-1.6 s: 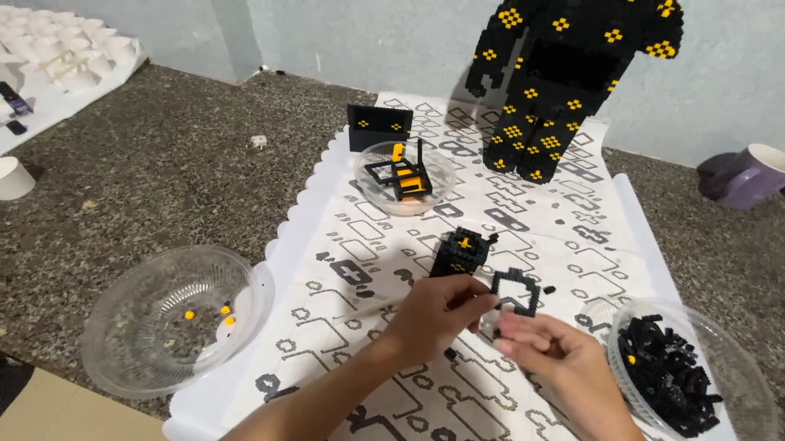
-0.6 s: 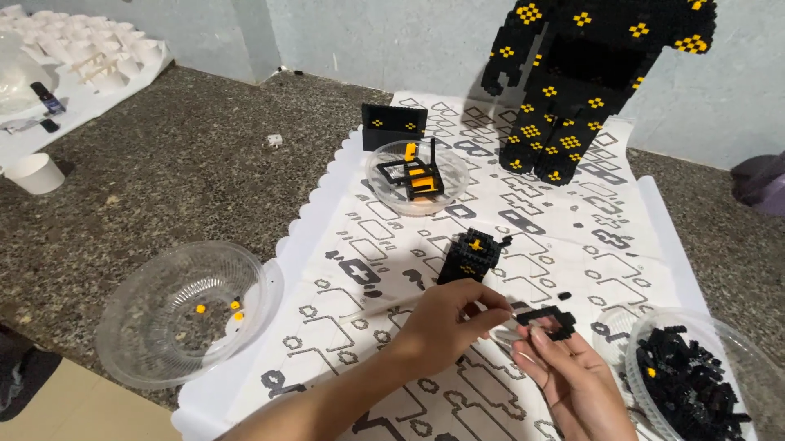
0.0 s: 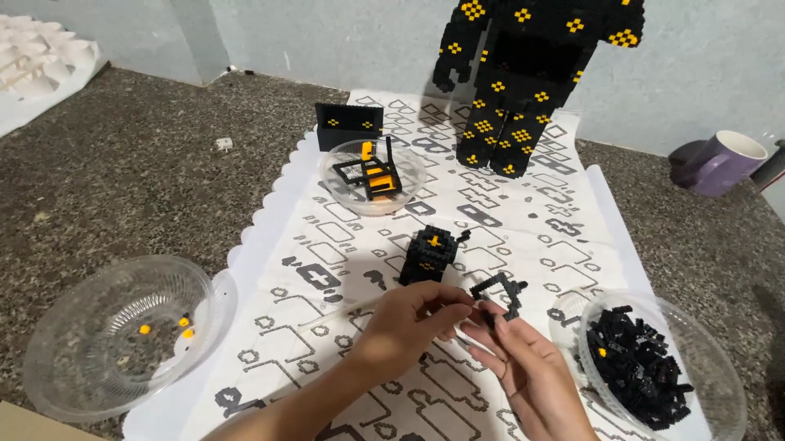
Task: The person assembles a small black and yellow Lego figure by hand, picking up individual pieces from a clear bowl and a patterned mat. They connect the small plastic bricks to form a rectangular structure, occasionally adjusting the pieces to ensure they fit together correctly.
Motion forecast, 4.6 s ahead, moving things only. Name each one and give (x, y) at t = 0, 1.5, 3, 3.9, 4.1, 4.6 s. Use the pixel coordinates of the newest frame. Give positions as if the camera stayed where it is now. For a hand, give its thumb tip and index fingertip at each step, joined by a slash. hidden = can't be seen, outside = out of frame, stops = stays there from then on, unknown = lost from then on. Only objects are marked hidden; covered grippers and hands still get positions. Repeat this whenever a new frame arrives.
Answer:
left hand: (465, 307)/(472, 307) (477, 321)/(477, 308) (475, 327)/(474, 316) stops
right hand: (497, 325)/(482, 304) (496, 332)/(506, 332) (496, 340)/(522, 347) (498, 342)/(494, 331) stops

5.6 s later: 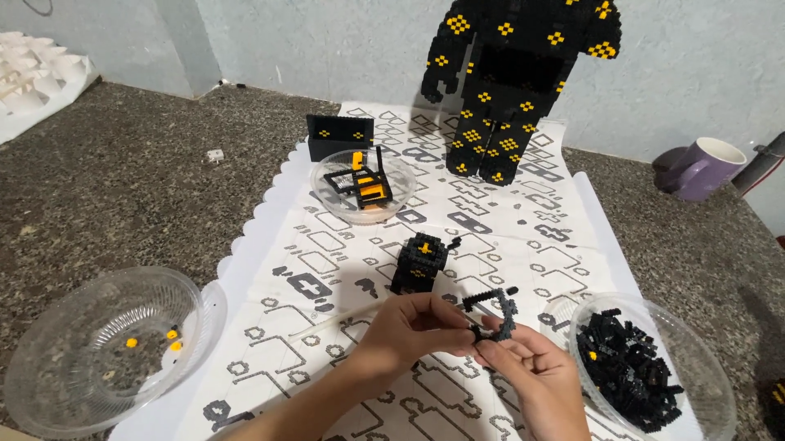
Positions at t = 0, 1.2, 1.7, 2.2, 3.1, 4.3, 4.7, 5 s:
black brick rectangular frame: (489, 316) (463, 361) (472, 374) (473, 373) (472, 373) (470, 353) stops
thin white stick tool: (331, 322) (331, 322) (373, 318) (443, 371) (358, 346) (330, 348) stops
left hand: (471, 339)/(465, 327) (435, 364)/(442, 362) (369, 319)/(377, 315) (436, 380)/(444, 376) (447, 378)/(439, 369) (442, 358)/(450, 344) stops
right hand: (481, 346)/(481, 334) (449, 386)/(455, 326) (457, 387)/(447, 335) (452, 390)/(447, 332) (457, 394)/(448, 333) (458, 375)/(468, 313) stops

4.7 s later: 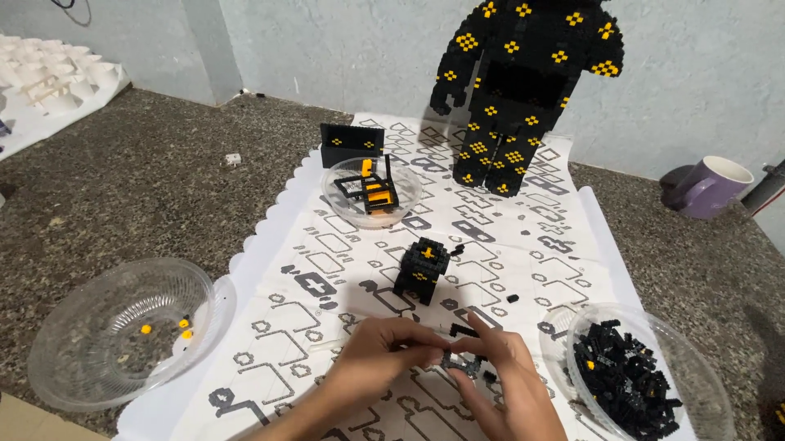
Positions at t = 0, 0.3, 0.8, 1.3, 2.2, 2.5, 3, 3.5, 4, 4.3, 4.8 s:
black brick rectangular frame: (465, 352) (462, 352) (461, 354) (459, 357) (454, 361) (453, 362) (453, 362) (461, 356) (454, 365) stops
thin white stick tool: (334, 343) (334, 343) (334, 343) (334, 343) (334, 343) (334, 343) (334, 343) (334, 343) (422, 348) (424, 343) (423, 324)
left hand: (441, 357)/(451, 342) (440, 356)/(448, 344) (442, 357)/(445, 348) (438, 363)/(442, 351) (437, 365)/(433, 361) (437, 365)/(432, 360) (438, 364)/(434, 357) (422, 344)/(421, 333) (417, 367)/(424, 374) (436, 343)/(417, 369) (429, 334)/(413, 345)
right hand: (454, 374)/(466, 312) (452, 376)/(466, 313) (452, 378)/(462, 316) (454, 392)/(459, 318) (454, 398)/(455, 316) (454, 403)/(458, 315) (445, 395)/(463, 314) (447, 383)/(469, 301) (439, 378)/(455, 317) stops

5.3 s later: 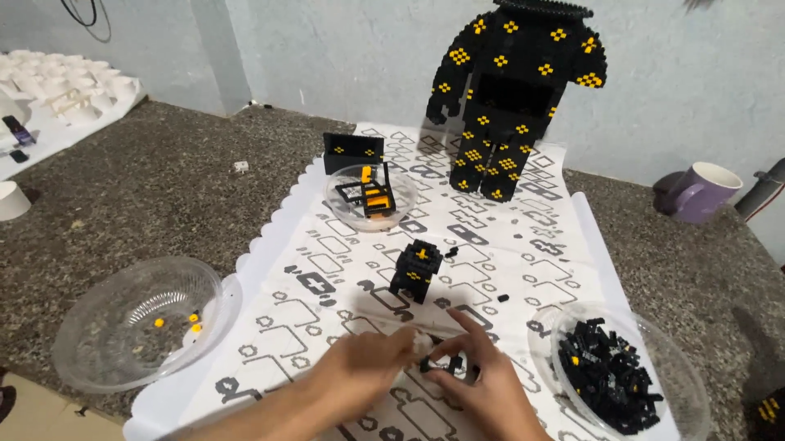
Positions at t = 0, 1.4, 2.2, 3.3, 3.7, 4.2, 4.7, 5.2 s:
black brick rectangular frame: (446, 360) (446, 363) (447, 365) (441, 344) (443, 335) (451, 315) (454, 317) (472, 310)
left hand: (416, 348)/(412, 359) (429, 332)/(423, 360) (429, 345)/(427, 363) (440, 321)/(445, 323) (445, 335)/(448, 319) (436, 325)/(446, 319) (434, 318)/(446, 316) (413, 348)/(417, 341)
right hand: (431, 374)/(450, 311) (429, 383)/(448, 307) (430, 391)/(448, 305) (442, 363)/(443, 309) (444, 354)/(453, 315) (462, 337)/(482, 297) (472, 338)/(467, 325) (478, 333)/(481, 322)

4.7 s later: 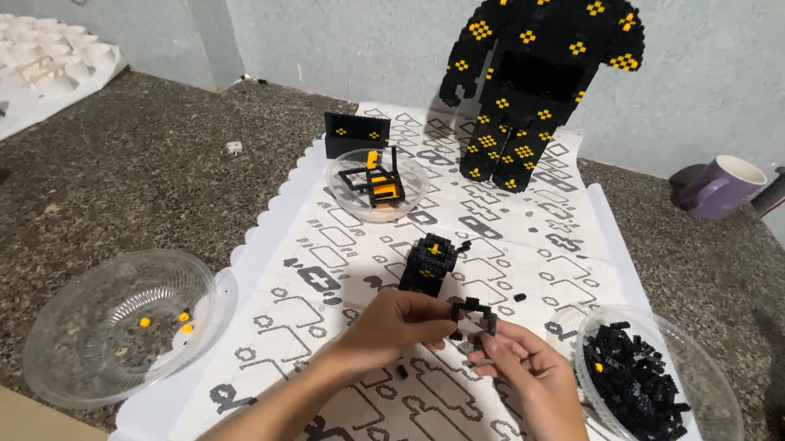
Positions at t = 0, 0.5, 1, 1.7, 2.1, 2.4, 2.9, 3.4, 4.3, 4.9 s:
black brick rectangular frame: (472, 321) (491, 312) (488, 315) (460, 330) (457, 333) (453, 335) (448, 332) (439, 359) stops
small black brick cluster: (465, 245) (465, 245) (465, 245) (465, 245) (465, 245) (462, 261) (473, 286) (465, 319) (460, 328) (461, 328)
left hand: (454, 324)/(465, 322) (431, 358)/(433, 349) (445, 367)/(456, 329) (446, 314)/(449, 319) (447, 319)/(450, 320) (444, 321)/(443, 323) (442, 318)/(444, 321) (456, 312)/(466, 310) (458, 318)/(463, 318) (462, 320)/(467, 320)
right hand: (491, 344)/(484, 328) (499, 339)/(501, 326) (490, 346)/(487, 325) (498, 328)/(476, 322) (490, 251)/(464, 235) (480, 276)/(482, 279) (488, 296)/(478, 275) (474, 340)/(464, 307) (470, 343)/(466, 326) (502, 324)/(490, 312)

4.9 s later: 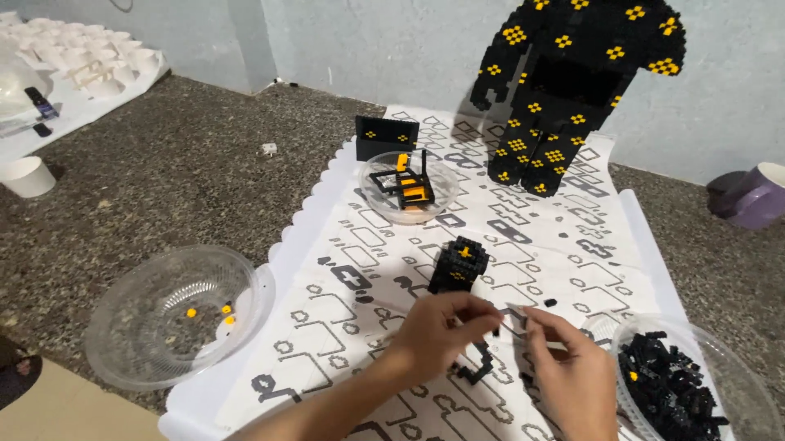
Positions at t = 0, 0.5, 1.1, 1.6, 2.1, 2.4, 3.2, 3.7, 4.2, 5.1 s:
black brick rectangular frame: (472, 360) (466, 358) (512, 332) (519, 334) (518, 342) (519, 343) (521, 346) (522, 347) (522, 348) (523, 316)
left hand: (497, 321)/(501, 321) (475, 299)/(466, 305) (476, 295)/(482, 287) (488, 313)/(490, 307) (494, 326)/(499, 311) (498, 331)/(499, 319) (498, 332)/(501, 322) (499, 332)/(500, 324) (502, 334)/(503, 327) (499, 328)/(489, 317)
right hand: (534, 328)/(521, 315) (475, 362)/(474, 339) (525, 333)/(523, 319) (535, 340)/(525, 312) (519, 336)/(521, 315) (516, 337)/(517, 318) (517, 338)/(516, 319) (516, 340)/(516, 321) (516, 340)/(516, 321) (511, 345)/(528, 314)

